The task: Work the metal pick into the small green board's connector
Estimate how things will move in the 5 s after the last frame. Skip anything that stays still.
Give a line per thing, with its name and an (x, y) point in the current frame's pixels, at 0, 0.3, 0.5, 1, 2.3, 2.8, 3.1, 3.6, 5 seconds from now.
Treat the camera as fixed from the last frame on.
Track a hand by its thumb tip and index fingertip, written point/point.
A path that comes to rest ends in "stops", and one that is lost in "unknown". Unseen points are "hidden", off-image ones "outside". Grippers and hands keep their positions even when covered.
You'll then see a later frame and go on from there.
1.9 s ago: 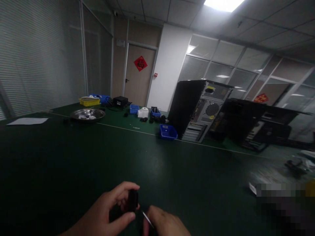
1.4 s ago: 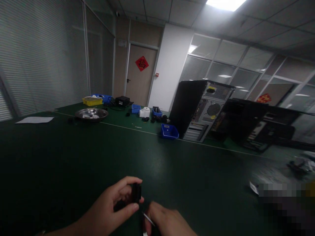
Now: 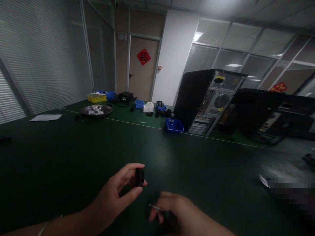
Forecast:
small black device casing: (139, 177) (141, 179) (141, 181) (148, 201) (141, 186) (139, 185) (140, 186) (140, 189) (141, 191)
small green circuit board: hidden (153, 235) (149, 232) (154, 202) (141, 185) (142, 187) (142, 187) stops
metal pick with dark green handle: (157, 208) (157, 219) (157, 234) (165, 224) (158, 189) (156, 190) (152, 191) (153, 193) (154, 197)
left hand: (142, 187)/(144, 169) (142, 192)/(146, 172) (143, 193)/(147, 173) (148, 220)/(156, 193) (144, 185)/(151, 184) (144, 184)/(151, 178) (145, 186)/(152, 185) (145, 194)/(152, 188) (145, 198)/(153, 188)
right hand: outside/(151, 225) outside outside/(149, 232) (159, 211)/(154, 201) (159, 197)/(154, 190) (158, 199)/(148, 187) (157, 202)/(146, 193) (157, 202)/(146, 195) (156, 206)/(150, 202)

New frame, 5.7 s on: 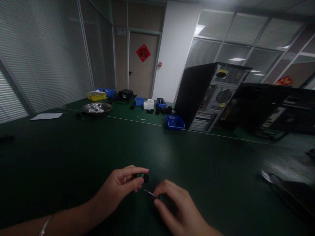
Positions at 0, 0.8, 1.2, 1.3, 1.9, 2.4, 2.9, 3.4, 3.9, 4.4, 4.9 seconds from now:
small black device casing: (142, 178) (147, 185) (144, 178) (143, 179) (141, 184) (141, 184) (141, 187) (142, 187) (145, 194) (145, 217) (143, 211)
small green circuit board: (141, 176) (146, 184) (142, 179) (142, 178) (142, 184) (142, 184) (143, 187) (144, 186) (148, 197) (152, 210) (154, 207)
metal pick with dark green handle: (152, 195) (153, 192) (154, 191) (155, 191) (155, 191) (155, 191) (155, 191) (155, 192) (156, 186) (156, 188) (154, 197)
left hand: (145, 182)/(151, 174) (145, 196)/(154, 177) (146, 187)/(149, 172) (146, 186)/(149, 173) (147, 192)/(147, 183) (146, 191)/(148, 184) (146, 193)/(148, 187) (148, 191)/(147, 185) (146, 191)/(148, 190) (148, 206)/(156, 210) outside/(146, 208)
right hand: (157, 203)/(152, 203) (158, 199)/(151, 198) (159, 198)/(152, 198) (158, 198)/(152, 199) (158, 199)/(151, 200) (158, 197)/(152, 200) (157, 198)/(152, 201) (158, 199)/(151, 199) (159, 193)/(153, 195) (159, 193)/(153, 195) (165, 222)/(157, 205)

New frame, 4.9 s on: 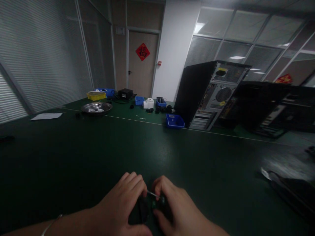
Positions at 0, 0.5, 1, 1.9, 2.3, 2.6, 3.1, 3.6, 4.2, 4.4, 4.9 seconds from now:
small black device casing: (143, 209) (146, 198) (147, 197) (148, 196) (147, 193) (146, 193) (144, 184) (143, 179) (141, 183) (141, 183) (144, 186)
small green circuit board: (154, 205) (153, 204) (154, 196) (149, 195) (147, 194) (146, 192) (145, 186) (143, 179) (143, 182) (143, 182) (144, 185)
metal pick with dark green handle: (154, 195) (154, 197) (155, 204) (158, 221) (161, 208) (164, 200) (156, 186) (156, 186) (156, 188) (156, 188) (156, 191)
left hand: outside/(146, 206) (147, 213)/(151, 195) (149, 218)/(150, 192) (153, 205)/(154, 197) (146, 203)/(152, 192) (145, 199)/(152, 190) (146, 188)/(154, 183) (145, 186)/(150, 178) (145, 189)/(151, 182) (145, 189)/(151, 181) (148, 193)/(152, 183)
right hand: (165, 219)/(157, 203) (160, 215)/(158, 203) (158, 204)/(166, 204) (154, 215)/(160, 217) (156, 204)/(165, 208) (156, 199)/(163, 202) (159, 194)/(153, 187) (159, 193)/(150, 187) (158, 194)/(149, 188) (159, 196)/(149, 189) (158, 198)/(149, 191)

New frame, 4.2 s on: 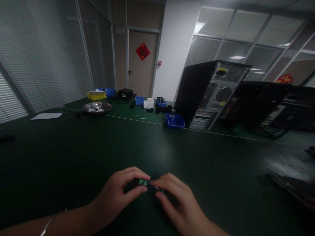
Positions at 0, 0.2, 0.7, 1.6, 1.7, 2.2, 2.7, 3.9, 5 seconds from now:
small black device casing: (142, 183) (142, 182) (144, 186) (144, 187) (143, 186) (144, 187) (143, 185) (147, 182) (141, 194)
small green circuit board: (143, 182) (143, 182) (144, 185) (146, 187) (145, 186) (145, 186) (143, 183) (146, 185) (141, 195)
metal pick with dark green handle: (157, 187) (157, 188) (156, 191) (156, 195) (156, 195) (155, 193) (154, 192) (154, 193) (156, 189)
left hand: (145, 189)/(151, 182) (146, 189)/(152, 181) (148, 192)/(153, 183) (146, 192)/(153, 186) (146, 192)/(152, 185) (146, 190)/(152, 185) (145, 194)/(150, 185) (144, 193)/(157, 173) (141, 202)/(154, 196)
right hand: (159, 194)/(149, 188) (159, 196)/(149, 189) (159, 198)/(149, 191) (157, 202)/(147, 193) (157, 200)/(147, 193) (158, 200)/(148, 194) (157, 200)/(149, 193) (156, 204)/(147, 198) (159, 197)/(149, 187)

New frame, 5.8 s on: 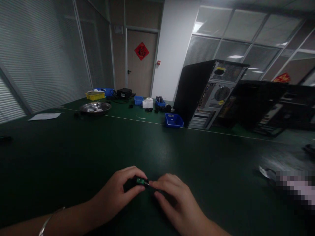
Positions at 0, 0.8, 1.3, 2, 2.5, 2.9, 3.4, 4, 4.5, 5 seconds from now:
small black device casing: (140, 181) (146, 186) (145, 193) (144, 202) (148, 190) (148, 196) (149, 185) (150, 199) (144, 192) (145, 194)
small green circuit board: (141, 181) hidden hidden (151, 202) (155, 191) (151, 197) (151, 198) (152, 199) hidden hidden
metal pick with dark green handle: (152, 186) (155, 189) (156, 185) (153, 192) (162, 186) (156, 194) (154, 205) (168, 180) (164, 181) (166, 177)
left hand: (143, 188)/(149, 184) (146, 189)/(148, 182) (145, 202)/(154, 211) (149, 220)/(148, 201) (145, 204)/(151, 187) (147, 214)/(154, 190) (151, 196)/(158, 188) (147, 204)/(158, 202) (143, 198)/(149, 188) (150, 210)/(149, 194)
right hand: (157, 194)/(146, 188) (158, 195)/(149, 187) (159, 191)/(151, 182) (157, 215)/(152, 201) (155, 197)/(160, 195) (151, 205)/(153, 201) (152, 212)/(149, 207) (163, 186)/(162, 189) (162, 192)/(160, 191) (162, 191)/(160, 187)

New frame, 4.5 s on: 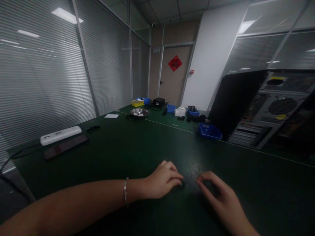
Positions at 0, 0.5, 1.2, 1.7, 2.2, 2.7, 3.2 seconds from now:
left hand: (182, 183)/(187, 180) (189, 193)/(187, 184) (112, 137)/(104, 127) (117, 137)/(116, 125) (143, 161)/(148, 145) (144, 156)/(144, 146) (144, 156)/(144, 150)

